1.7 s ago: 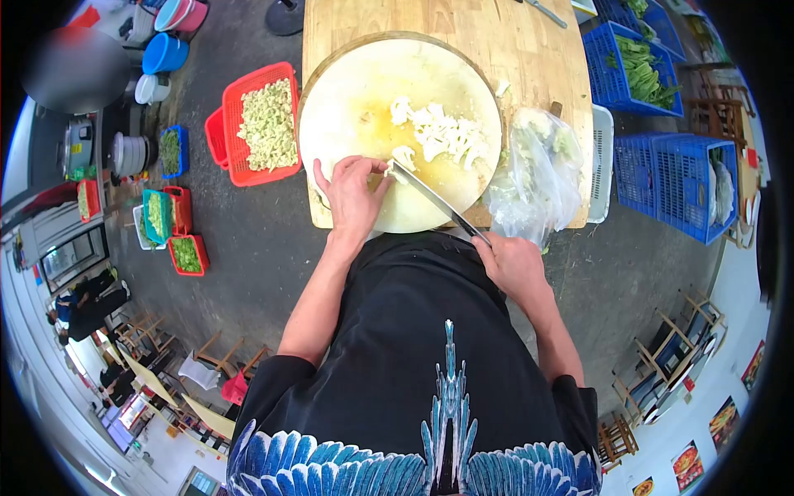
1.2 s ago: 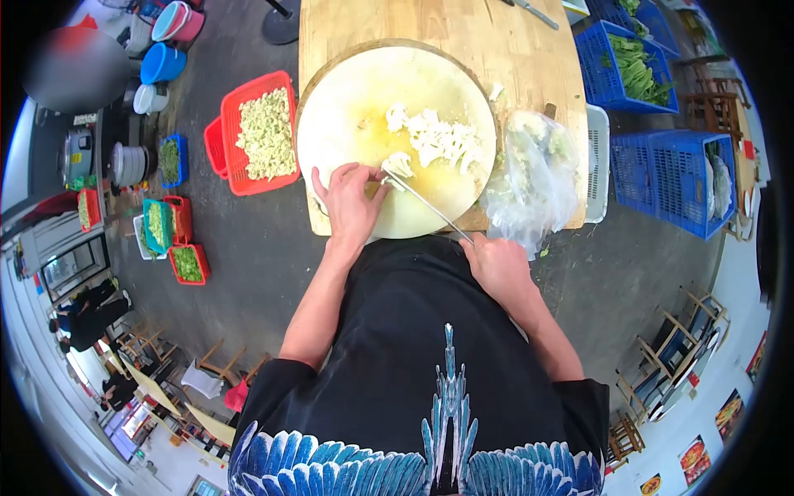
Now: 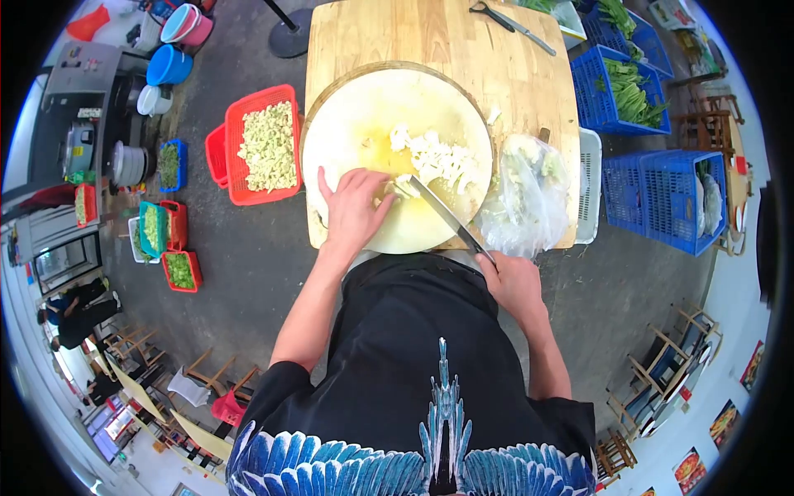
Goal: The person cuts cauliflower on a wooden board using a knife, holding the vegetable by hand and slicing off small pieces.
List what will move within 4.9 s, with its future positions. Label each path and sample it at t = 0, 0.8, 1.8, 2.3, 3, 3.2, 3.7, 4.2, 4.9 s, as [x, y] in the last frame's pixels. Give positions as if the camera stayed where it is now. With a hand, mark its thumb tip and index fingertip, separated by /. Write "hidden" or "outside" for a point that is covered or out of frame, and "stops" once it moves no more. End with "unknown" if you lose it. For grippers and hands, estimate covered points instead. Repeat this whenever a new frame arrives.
cleaver knife with black handle: [449, 217] [430, 213] [433, 211] [436, 211] [432, 210] [429, 205] [421, 204] [423, 204] [431, 202]
large cauliflower floret: [383, 188] [351, 196] [380, 188] [382, 183] [378, 180] [382, 179] [389, 191] [387, 191] [387, 183]
left hand: [389, 198]/[386, 179] [343, 205]/[329, 184] [380, 208]/[368, 175] [372, 197]/[375, 182] [374, 194]/[367, 179] [376, 191]/[368, 177] [378, 196]/[374, 187] [379, 201]/[374, 183] [372, 192]/[371, 181]
right hand: [479, 259]/[490, 270] [463, 254]/[472, 261] [466, 254]/[475, 262] [470, 257]/[476, 263] [467, 256]/[470, 254] stops

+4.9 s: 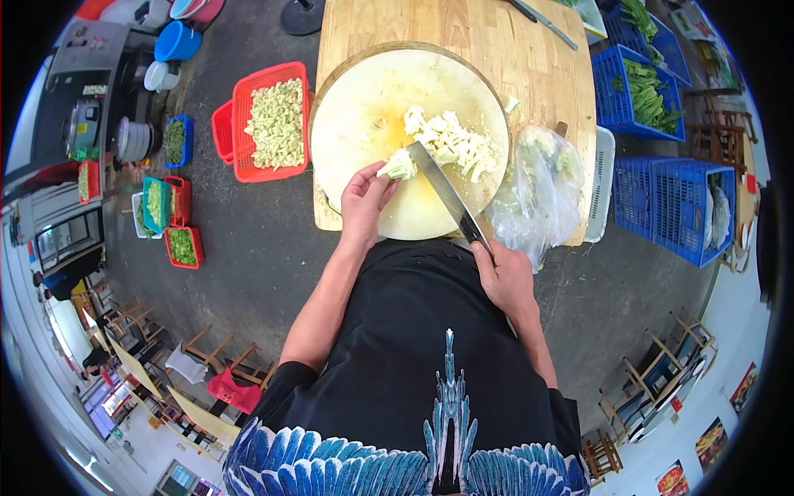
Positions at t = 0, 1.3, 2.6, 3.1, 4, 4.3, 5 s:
cleaver knife with black handle: [444, 190] [443, 199] [427, 182] [421, 179] [410, 183] [428, 196] [450, 193]
large cauliflower floret: [398, 166] [410, 179] [400, 173] [406, 178] [398, 170] [379, 167] [367, 163]
left hand: [383, 175]/[382, 164] [404, 189]/[394, 170] [395, 180]/[385, 168] [397, 182]/[398, 171] [397, 186]/[388, 169] [376, 174]/[367, 162] [369, 170]/[362, 157]
right hand: [476, 245]/[479, 247] [478, 250]/[482, 253] [456, 227]/[466, 236] [450, 225]/[459, 233] [437, 224]/[451, 234] [459, 240]/[471, 245] [479, 246]/[485, 257]

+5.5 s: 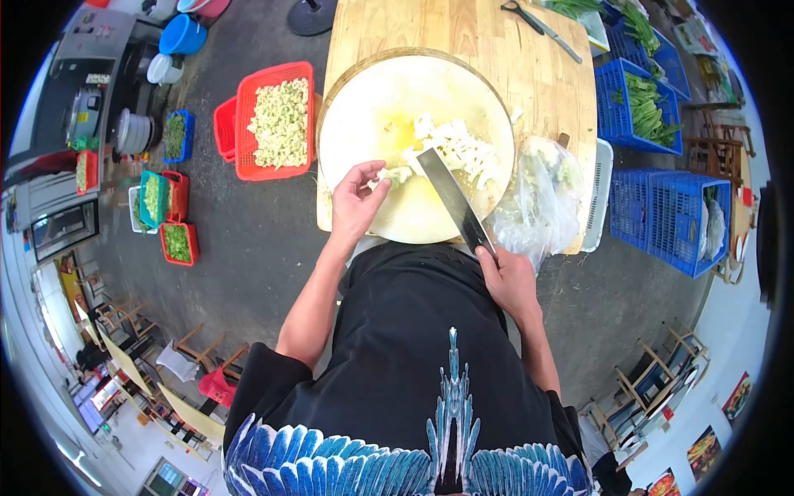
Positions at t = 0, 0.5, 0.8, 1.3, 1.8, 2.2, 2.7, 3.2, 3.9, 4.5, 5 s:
cleaver knife with black handle: [452, 197] [445, 203] [444, 211] [440, 220] [441, 219] [438, 215] [434, 224] [432, 221] [476, 211] [431, 226] [444, 205]
cauliflower piece with thin stem: hidden hidden hidden hidden hidden hidden hidden hidden [408, 161] [347, 163] [378, 197]
left hand: [387, 183]/[384, 168] [387, 207]/[382, 176] [391, 201]/[380, 175] [397, 200]/[383, 188] [397, 198]/[384, 189] [393, 198]/[381, 187] [389, 199]/[379, 186] [389, 197]/[381, 189] [412, 166]/[409, 148] [359, 163]/[350, 154] [377, 208]/[377, 197]
right hand: [481, 250]/[487, 260] [477, 255]/[481, 262] [480, 263]/[481, 254] [473, 264]/[473, 251] [478, 263]/[480, 252] [471, 256]/[476, 249] [472, 268]/[476, 258] [467, 262]/[473, 259] [501, 265]/[502, 262] [473, 264]/[478, 264] [482, 252]/[484, 249]

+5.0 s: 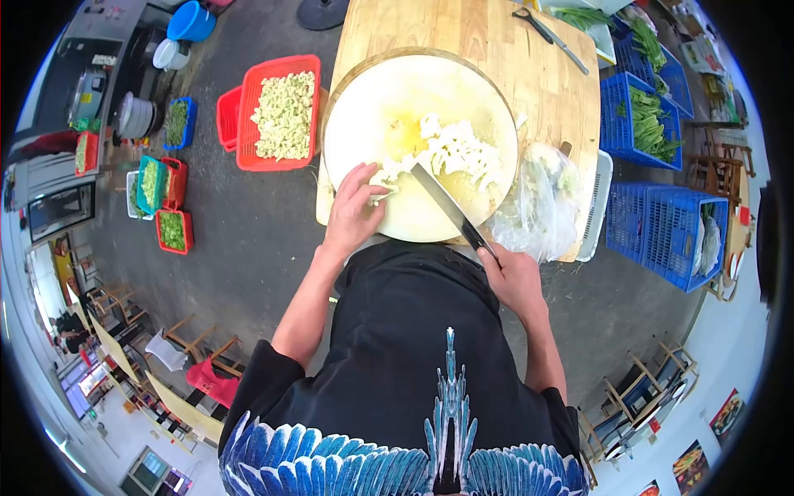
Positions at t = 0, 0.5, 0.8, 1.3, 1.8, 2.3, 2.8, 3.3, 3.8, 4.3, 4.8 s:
cleaver knife with black handle: [447, 205] [431, 220] [425, 214] [424, 222] [425, 218] [419, 216] [417, 214] [403, 203] [429, 213] [417, 220] [416, 217]
left hand: [379, 204]/[380, 193] [376, 200]/[365, 186] [375, 195]/[367, 184] [369, 192]/[369, 180] [373, 191]/[370, 181] [371, 195]/[366, 186] [374, 194]/[368, 189] [373, 194]/[367, 190] stops
right hand: [482, 253]/[484, 251] [466, 254]/[473, 250] [466, 253]/[472, 250] [463, 256]/[474, 255] [466, 255]/[471, 247] [461, 254]/[465, 245] [459, 252]/[462, 242] [442, 240]/[447, 236] [468, 255]/[476, 255] [464, 262]/[471, 257] [453, 253]/[461, 251]

